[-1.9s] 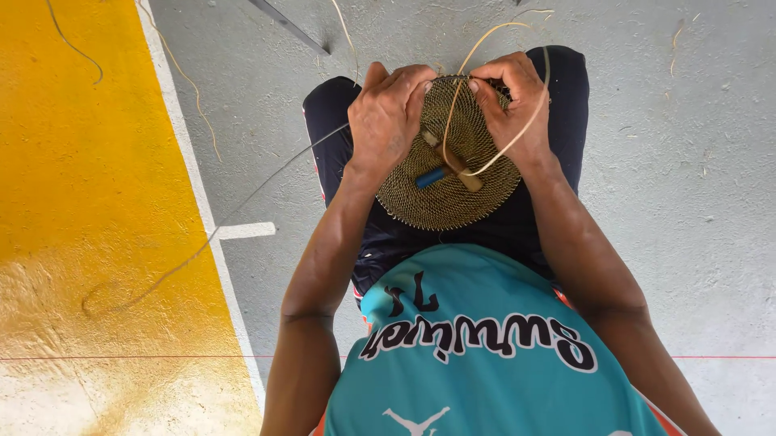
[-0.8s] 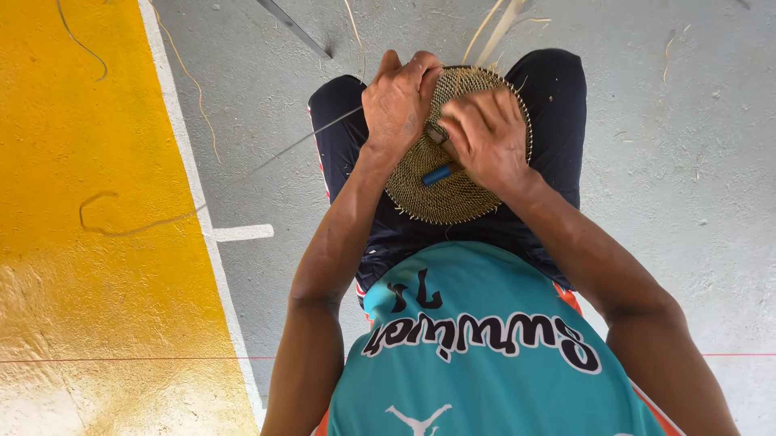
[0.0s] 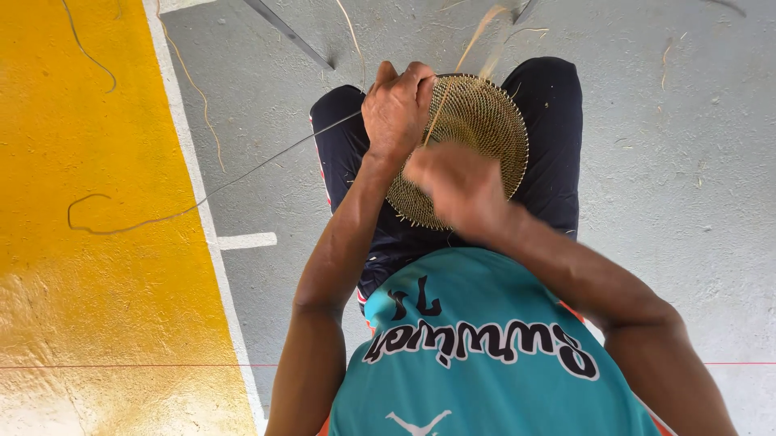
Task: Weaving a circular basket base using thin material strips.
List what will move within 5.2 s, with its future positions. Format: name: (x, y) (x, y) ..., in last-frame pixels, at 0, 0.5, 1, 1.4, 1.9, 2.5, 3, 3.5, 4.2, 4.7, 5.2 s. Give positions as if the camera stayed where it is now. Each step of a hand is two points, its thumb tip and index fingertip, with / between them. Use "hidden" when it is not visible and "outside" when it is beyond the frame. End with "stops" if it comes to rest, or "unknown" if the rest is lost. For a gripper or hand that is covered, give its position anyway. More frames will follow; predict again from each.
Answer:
blue-handled awl: (441, 171) (441, 171) (441, 171) (441, 171) (441, 171) (445, 144) (470, 30) (471, 18) (477, 20) stops
pale weaving strip: (434, 119) (412, 97) (481, 95) (476, 88) (454, 73) stops
long dark core strip: (204, 201) (197, 185) (199, 180) (201, 183) (199, 184) (209, 178) (212, 173) (208, 177) (217, 165) (210, 175) (215, 174)
left hand: (434, 74)/(427, 73) (430, 76)/(422, 74) (434, 77)/(422, 75) (434, 79)/(423, 76) (426, 72)/(416, 62) (433, 77)/(417, 65) (435, 99)/(424, 91) (434, 97)/(422, 86) (440, 99)/(428, 85) (431, 98)/(423, 87) (430, 100)/(420, 92)
right hand: (426, 168)/(422, 167) (457, 41)/(449, 31) (455, 50)/(460, 43) (447, 58)/(456, 48) (468, 80)/(481, 80) (442, 156)/(448, 142) (483, 23)/(473, 19) (466, 22)/(469, 3) (464, 34)/(465, 20) (464, 31)/(465, 22) (457, 37)/(460, 27)

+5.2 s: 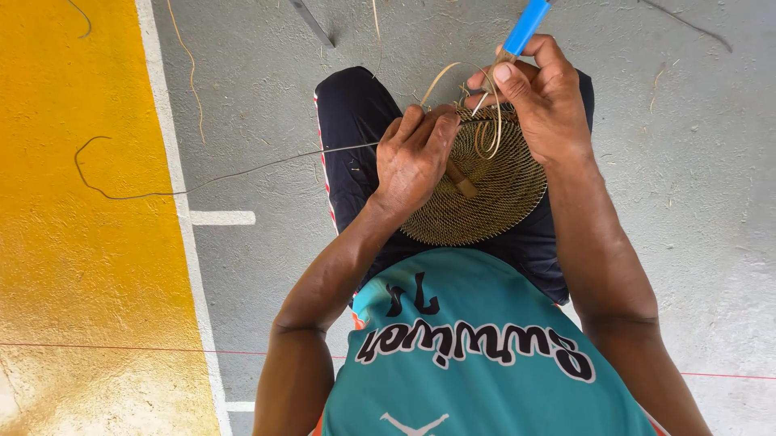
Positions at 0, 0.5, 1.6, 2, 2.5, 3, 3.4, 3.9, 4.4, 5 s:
blue-handled awl: (513, 47) (534, 35) (484, 179) (444, 197) stops
pale weaving strip: (497, 121) (497, 121) (497, 121) (497, 121) (497, 121) (508, 67) (520, 85) (560, 215) (518, 112) (516, 104)
long dark core strip: (212, 180) (187, 181) (231, 178) (260, 164) (213, 149) (214, 186) (172, 173) (185, 186) (160, 176) (171, 182)
left hand: (458, 123)/(450, 115) (451, 124)/(450, 114) (464, 110)/(458, 94) (477, 106)/(473, 88) (476, 107)/(472, 91) (471, 100)/(464, 93) (471, 92)/(460, 91) (468, 90)/(454, 94) (467, 93)/(453, 92) (468, 94)/(454, 87)
right hand: (500, 65)/(502, 53) (516, 58)/(521, 37) (492, 195)/(506, 177) (531, 121)/(544, 114) (521, 118)/(531, 112) (478, 139)/(491, 124) (501, 112)/(503, 109) (604, 106)/(595, 97) (491, 66)/(488, 69) (482, 73)/(479, 77)

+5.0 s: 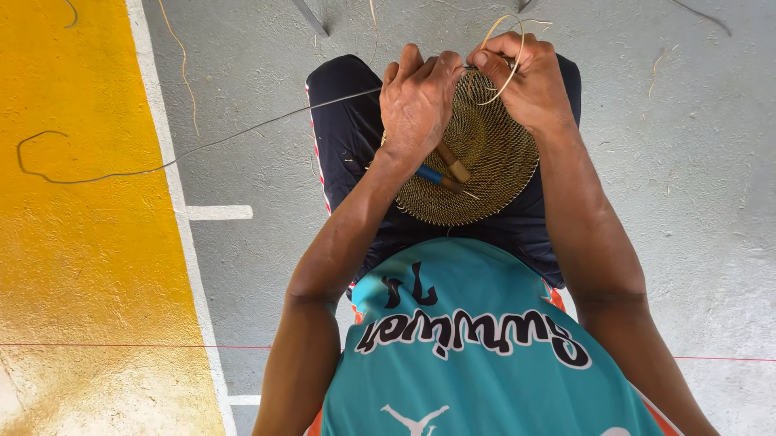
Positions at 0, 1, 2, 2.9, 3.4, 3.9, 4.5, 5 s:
round woven basket base: (463, 147) (472, 147) (472, 145) (475, 130) (468, 148) stops
pale weaving strip: (512, 73) (524, 82) (531, 28) (444, 156) (489, 105) (519, 106) (515, 99) (491, 91)
long dark core strip: (176, 159) (203, 157) (219, 144) (217, 146) (163, 83) (223, 129) (164, 95) (208, 143)
left hand: (465, 71)/(451, 65) (470, 64)/(454, 66) (457, 65)/(459, 59) (447, 59)/(468, 38) (461, 68)/(477, 45) (458, 66)/(470, 49) (465, 67)/(466, 57) (473, 64)/(461, 64)
right hand: (477, 50)/(475, 55) (466, 120)/(465, 110) (484, 49)/(484, 60) (415, 267)/(415, 269) (490, 32)/(490, 25) (497, 38)/(502, 31) (490, 47)/(504, 20) (467, 119)/(465, 118)

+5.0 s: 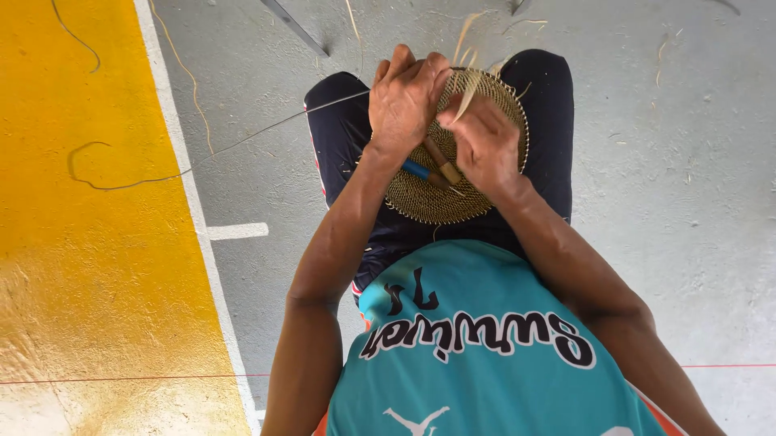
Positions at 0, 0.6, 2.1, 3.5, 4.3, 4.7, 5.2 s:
pale weaving strip: (468, 92) (499, 75) (396, 111) (477, 69) (481, 47) (526, 128) (524, 166)
long dark core strip: (206, 159) (187, 145) (165, 167) (198, 153) (180, 139) (177, 46) (201, 205)
left hand: (450, 69)/(439, 70) (437, 69)/(441, 63) (429, 75)/(448, 52) (440, 71)/(439, 59) (440, 62)/(434, 56) (460, 85)/(429, 65) (444, 92)/(416, 86)
right hand: (446, 121)/(442, 119) (456, 99)/(463, 82) (442, 28)/(439, 21) (470, 80)/(467, 66) (476, 105)/(482, 85) (485, 87)/(489, 74) (482, 84)/(490, 77)

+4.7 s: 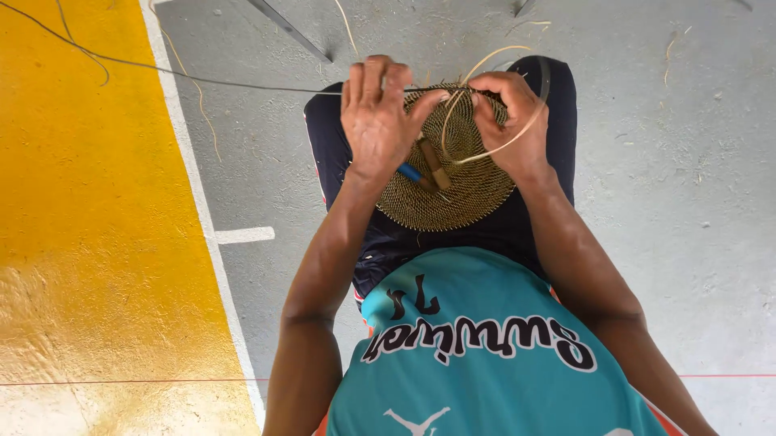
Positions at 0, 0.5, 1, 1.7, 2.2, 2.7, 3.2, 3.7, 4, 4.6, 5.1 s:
pale weaving strip: (515, 136) (515, 173) (514, 153) (512, 111) (508, 117) (472, 24) (468, 32) (424, 80) (467, 78) (476, 87) (480, 77)
long dark core strip: (170, 71) (198, 221) (172, 170) (182, 207) (200, 174) (181, 189) (225, 176) (167, 181) (193, 176) (170, 196) (198, 188)
left hand: (447, 96)/(415, 77) (433, 102)/(405, 97) (434, 95)/(401, 86) (426, 77)/(420, 76) (427, 75)/(431, 69) (421, 86)/(453, 62) (427, 84)/(445, 58) (420, 85)/(444, 61) (419, 78)/(428, 54) stops
right hand: (473, 96)/(477, 84) (471, 93)/(478, 86) (467, 94)/(473, 88) (464, 77)/(469, 74) (452, 90)/(460, 78) (454, 55)/(461, 54) (430, 131)/(422, 128) (439, 39)/(436, 34) (445, 43)/(452, 41) (445, 49)/(451, 49) (444, 65)/(448, 70)

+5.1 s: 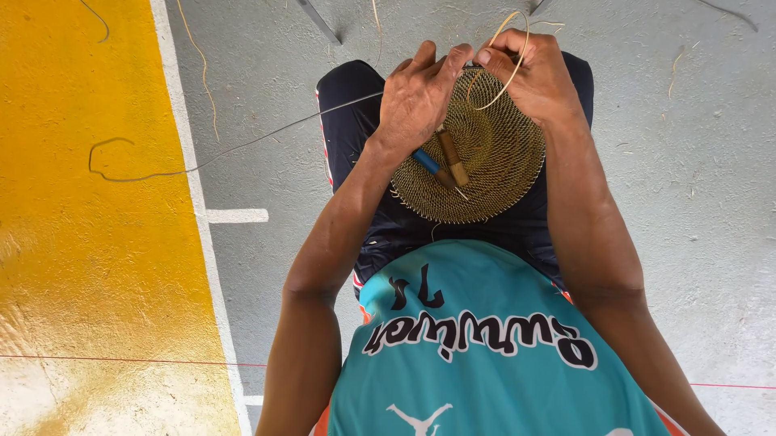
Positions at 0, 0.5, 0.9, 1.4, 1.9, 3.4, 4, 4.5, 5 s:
pale weaving strip: (514, 73) (517, 76) (510, 77) (500, 81) (507, 72) (544, 7) (507, 18) (501, 20) (456, 159)
long dark core strip: (212, 159) (187, 154) (212, 157) (189, 160) (245, 158) (180, 79) (203, 125) (182, 130) (199, 141)
left hand: (452, 71)/(467, 45) (455, 76)/(465, 53) (459, 75)/(466, 59) (458, 78)/(465, 60) (464, 74)/(460, 71) (469, 67)/(481, 57) (469, 59)/(488, 42) stops
right hand: (479, 56)/(482, 62) (480, 61)/(482, 65) (481, 59)/(483, 63) (475, 63)/(483, 71) (467, 105)/(470, 98) (505, 36)/(509, 37) (485, 66)/(488, 60) (469, 119)/(474, 120) (417, 273)/(419, 269)

